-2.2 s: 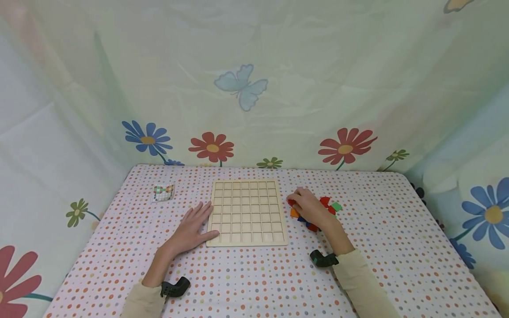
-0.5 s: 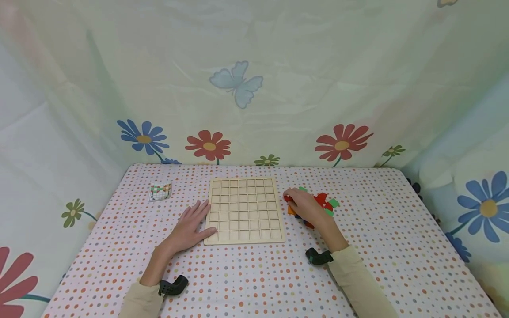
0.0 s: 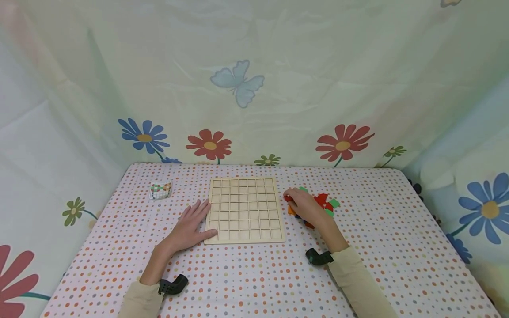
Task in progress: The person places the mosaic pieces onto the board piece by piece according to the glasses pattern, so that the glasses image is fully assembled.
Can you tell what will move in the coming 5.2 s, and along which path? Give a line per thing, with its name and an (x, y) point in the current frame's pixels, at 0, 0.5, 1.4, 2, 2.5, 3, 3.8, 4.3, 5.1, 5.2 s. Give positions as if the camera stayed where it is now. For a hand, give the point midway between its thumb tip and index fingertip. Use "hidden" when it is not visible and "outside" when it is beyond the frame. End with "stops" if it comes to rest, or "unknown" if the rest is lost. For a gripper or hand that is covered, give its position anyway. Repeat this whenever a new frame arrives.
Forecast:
red quarter-circle mosaic piece: (288, 199) (288, 198) (279, 193) (259, 194) (236, 191) (221, 186) (216, 189) stops
right hand: (297, 199) (297, 199) (285, 194) (266, 196) (244, 194) (231, 185) (227, 187) stops

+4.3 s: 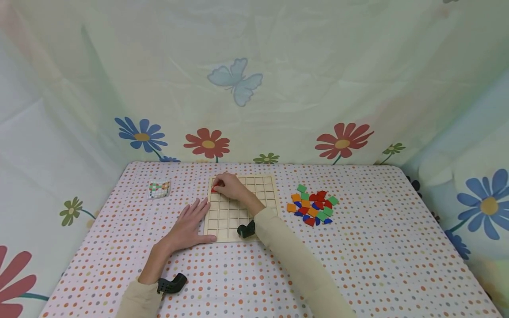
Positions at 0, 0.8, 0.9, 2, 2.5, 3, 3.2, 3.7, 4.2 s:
right hand: (225, 188) (225, 189) (225, 189) (242, 187) (302, 173) (318, 184) (317, 186) (312, 193) (312, 190)

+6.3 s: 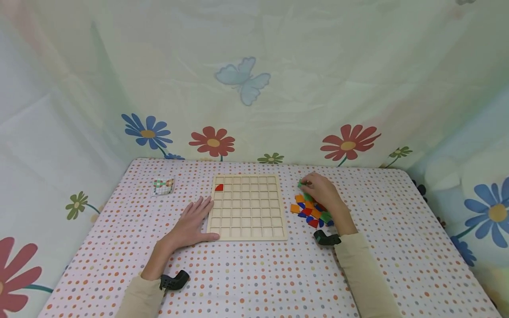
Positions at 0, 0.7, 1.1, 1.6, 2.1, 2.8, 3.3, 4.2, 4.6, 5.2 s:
green square mosaic piece: (301, 185) (265, 186) (244, 188) (226, 187) stops
right hand: (311, 185) (276, 188) (254, 190) (235, 189) (236, 189) (238, 189) (238, 191) (255, 188) (297, 182) (335, 185)

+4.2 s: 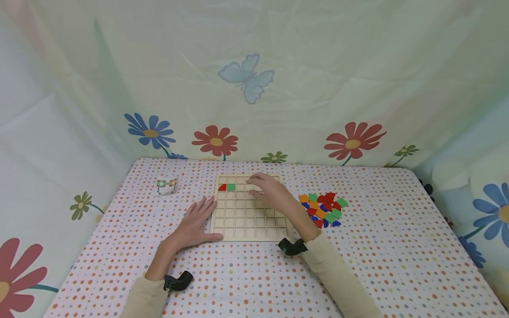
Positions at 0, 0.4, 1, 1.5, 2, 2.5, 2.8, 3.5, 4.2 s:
red quarter-circle mosaic piece: (331, 195) (331, 195) (331, 195) (331, 195) (331, 195) (330, 195) (329, 195) (331, 193) (325, 180)
right hand: (258, 188) (301, 182) (340, 185) (341, 191) (340, 195) (341, 195) (341, 195) (341, 196) (335, 181)

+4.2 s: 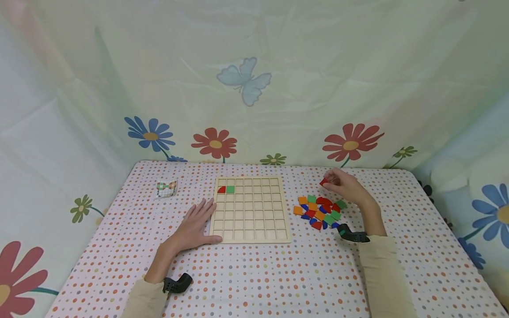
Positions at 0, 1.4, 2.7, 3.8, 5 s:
red quarter-circle mosaic piece: (324, 182) (242, 183) (238, 188) stops
right hand: (334, 182) (252, 183) (250, 188) stops

